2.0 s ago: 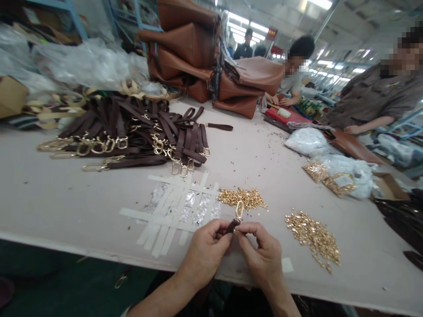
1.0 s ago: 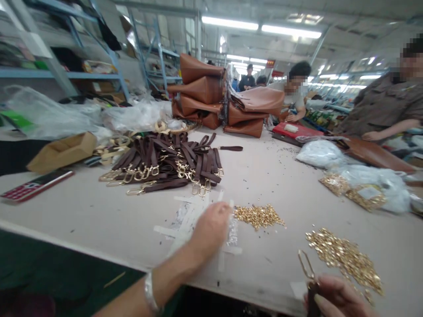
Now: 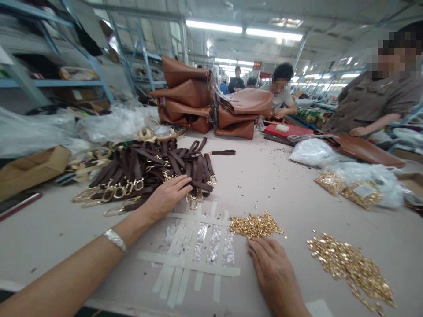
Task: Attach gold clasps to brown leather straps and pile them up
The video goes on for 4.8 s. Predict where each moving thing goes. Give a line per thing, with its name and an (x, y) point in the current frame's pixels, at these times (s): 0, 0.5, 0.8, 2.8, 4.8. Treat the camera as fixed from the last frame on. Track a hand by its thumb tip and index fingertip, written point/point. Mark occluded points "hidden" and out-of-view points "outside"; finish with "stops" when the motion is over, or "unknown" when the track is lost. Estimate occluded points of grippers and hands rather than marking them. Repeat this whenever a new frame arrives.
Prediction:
brown leather strap with gold clasp: hidden (179, 187) (169, 196) (144, 240) (254, 282)
brown leather strap with gold clasp: hidden (179, 222) (179, 235) stops
left hand: (183, 191)/(192, 190) (189, 178)/(194, 171) (179, 177)/(184, 175) (178, 219)/(177, 221) unknown
right hand: (253, 251)/(247, 243) (244, 245)/(240, 249) (243, 246)/(239, 247) (246, 248)/(241, 251) (262, 285)/(266, 279)

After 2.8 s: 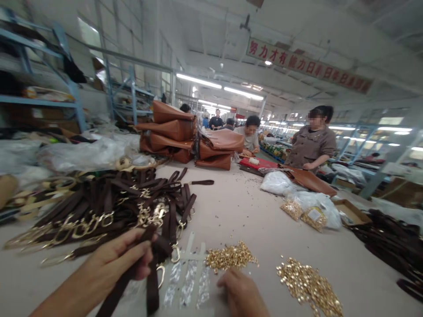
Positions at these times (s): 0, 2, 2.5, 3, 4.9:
brown leather strap with gold clasp: (129, 273) (233, 312) (222, 308) hidden hidden
brown leather strap with gold clasp: (153, 284) (153, 284) (153, 284) (153, 284) (139, 294)
right hand: (227, 282)/(222, 286) (241, 314)/(244, 307) (290, 270)/(281, 266) (279, 266)/(273, 262) outside

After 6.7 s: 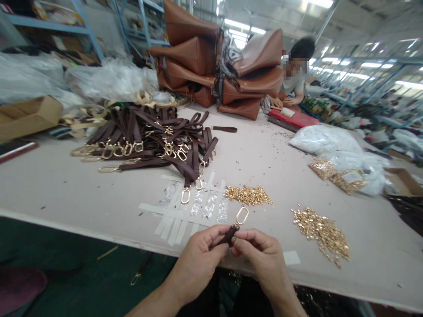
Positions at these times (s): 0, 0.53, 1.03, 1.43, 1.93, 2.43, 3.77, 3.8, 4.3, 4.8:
brown leather strap with gold clasp: (226, 239) (223, 245) (236, 239) (224, 235) (233, 223) (233, 227) (251, 246) (250, 246) (256, 244) (255, 233)
left hand: (237, 246)/(246, 230) (233, 246)/(241, 232) (244, 239)/(246, 227) (236, 217)/(234, 217) (241, 230)/(241, 222) (242, 231)/(242, 231) (258, 251)/(270, 245) stops
right hand: (234, 240)/(233, 242) (236, 247)/(237, 246) (256, 239)/(262, 237) (297, 208)/(291, 205) (272, 216)/(271, 215) (247, 231)/(242, 234) (269, 252)/(276, 250) (269, 252)/(276, 250) (267, 246)/(276, 241) (274, 243)/(275, 241)

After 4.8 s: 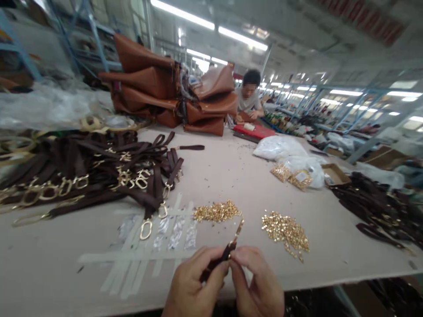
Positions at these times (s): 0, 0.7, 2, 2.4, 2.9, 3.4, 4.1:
brown leather strap with gold clasp: (221, 259) (220, 274) (223, 276) (224, 280) (225, 284) (228, 283) (220, 266)
right hand: (237, 265)/(234, 263) (232, 276)/(239, 284) (236, 279)/(239, 298) (237, 287)/(243, 305) (241, 311)/(239, 314) (240, 298)/(243, 309) (224, 267)/(232, 259)

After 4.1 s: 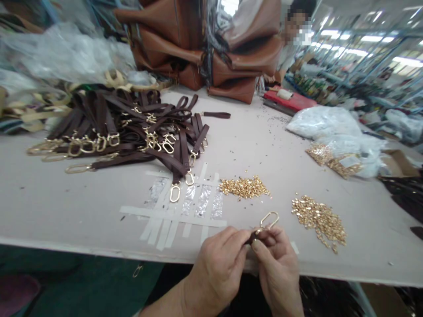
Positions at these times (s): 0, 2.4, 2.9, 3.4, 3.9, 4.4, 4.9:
brown leather strap with gold clasp: (252, 238) hidden hidden (299, 213) (247, 190) (225, 192) (223, 186)

